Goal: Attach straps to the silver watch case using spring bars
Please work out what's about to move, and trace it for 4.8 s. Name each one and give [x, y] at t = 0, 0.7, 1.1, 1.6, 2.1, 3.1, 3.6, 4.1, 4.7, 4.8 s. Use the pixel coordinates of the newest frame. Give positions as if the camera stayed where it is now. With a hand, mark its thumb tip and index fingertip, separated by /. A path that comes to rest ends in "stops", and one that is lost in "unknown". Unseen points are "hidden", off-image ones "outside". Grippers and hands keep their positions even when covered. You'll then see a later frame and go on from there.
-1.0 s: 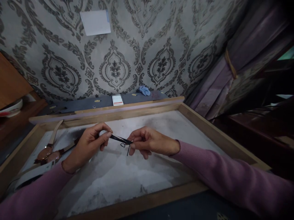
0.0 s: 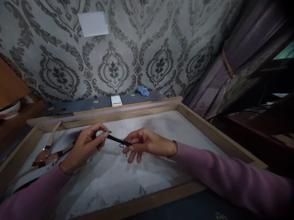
silver watch case: [100, 134] [100, 135] [101, 135] [101, 135] [98, 133] [101, 138] stops
left hand: [108, 132]/[108, 135] [110, 134]/[110, 137] [110, 134]/[110, 136] [110, 134]/[109, 136] [108, 133]/[107, 135] [112, 137]/[114, 139] [113, 139]/[117, 139] [115, 139]/[117, 143] [114, 141]/[118, 141] [115, 142]/[118, 142]
right hand: [127, 150]/[123, 147] [126, 150]/[122, 147] [125, 143]/[127, 146] [126, 141]/[125, 144] [128, 142]/[118, 135] [125, 141]/[121, 142] [125, 145]/[125, 144] [124, 144]/[123, 145] [126, 141]/[127, 144] [126, 141]/[126, 143]

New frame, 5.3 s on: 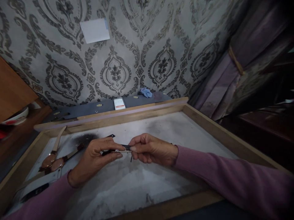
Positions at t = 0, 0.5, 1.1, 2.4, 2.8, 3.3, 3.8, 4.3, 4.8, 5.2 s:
silver watch case: [107, 152] [102, 144] [101, 146] hidden hidden hidden [114, 150] [115, 148] [117, 151] [118, 149]
black watch strap: [126, 147] [128, 144] [126, 145] [128, 145] [130, 149] [129, 151] [124, 150] [125, 150] [126, 154] [127, 152]
left hand: [122, 152]/[127, 151] [115, 143]/[118, 143] [114, 145]/[119, 144] [119, 148]/[124, 149] [122, 149]/[126, 150] [128, 152]/[134, 154] [125, 151]/[126, 147] [124, 150]/[123, 148] [125, 152]/[125, 155] [125, 149]/[125, 149]
right hand: [129, 149]/[130, 150] [135, 148]/[126, 148] [133, 152]/[128, 153] [130, 152]/[126, 150] [128, 157]/[125, 152] [129, 152]/[132, 161] [126, 152]/[126, 160] [128, 149]/[133, 163] [126, 152]/[132, 163] [127, 147]/[132, 159]

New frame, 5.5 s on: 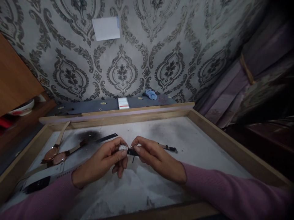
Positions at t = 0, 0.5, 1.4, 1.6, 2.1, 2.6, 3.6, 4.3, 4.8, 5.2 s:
left hand: [130, 150]/[128, 153] [129, 145]/[128, 150] [129, 145]/[126, 153] [130, 146]/[127, 153] [129, 147]/[129, 152] [129, 144]/[128, 149] stops
right hand: [133, 147]/[133, 154] [134, 144]/[136, 154] [134, 147]/[137, 157] [133, 148]/[137, 157] [132, 150]/[133, 159] [133, 147]/[131, 158] [133, 147]/[130, 159] [132, 148]/[126, 156] [131, 148]/[127, 155] [131, 148]/[129, 157]

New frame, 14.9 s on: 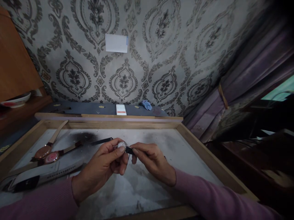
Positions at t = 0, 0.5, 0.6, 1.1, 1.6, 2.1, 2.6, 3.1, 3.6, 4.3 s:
silver watch case: [122, 146] [123, 147] [123, 147] [123, 148] [123, 152] [121, 155] [121, 156] [122, 156] [121, 155] [122, 152]
black watch strap: [129, 150] [130, 151] [130, 152] [130, 152] [130, 155] [128, 159] [128, 160] [128, 160] [128, 159] [128, 156]
thin dark pin tool: [129, 158] [129, 159] [128, 159] [128, 161] [128, 162] [128, 164] [128, 164] [127, 164] [127, 164] [128, 162]
left hand: [128, 146]/[125, 152] [129, 147]/[128, 153] [130, 148]/[128, 153] [130, 149]/[127, 155] [129, 153]/[127, 159] [129, 157]/[125, 164] [128, 157]/[125, 165] [129, 158]/[125, 165] [129, 157]/[125, 164] [127, 153]/[124, 161]
right hand: [132, 150]/[125, 156] [133, 151]/[127, 156] [133, 152]/[129, 157] [131, 150]/[134, 163] [131, 153]/[136, 165] [131, 159]/[138, 169] [129, 158]/[135, 169] [132, 160]/[136, 169] [129, 159]/[135, 168] [129, 152]/[132, 166]

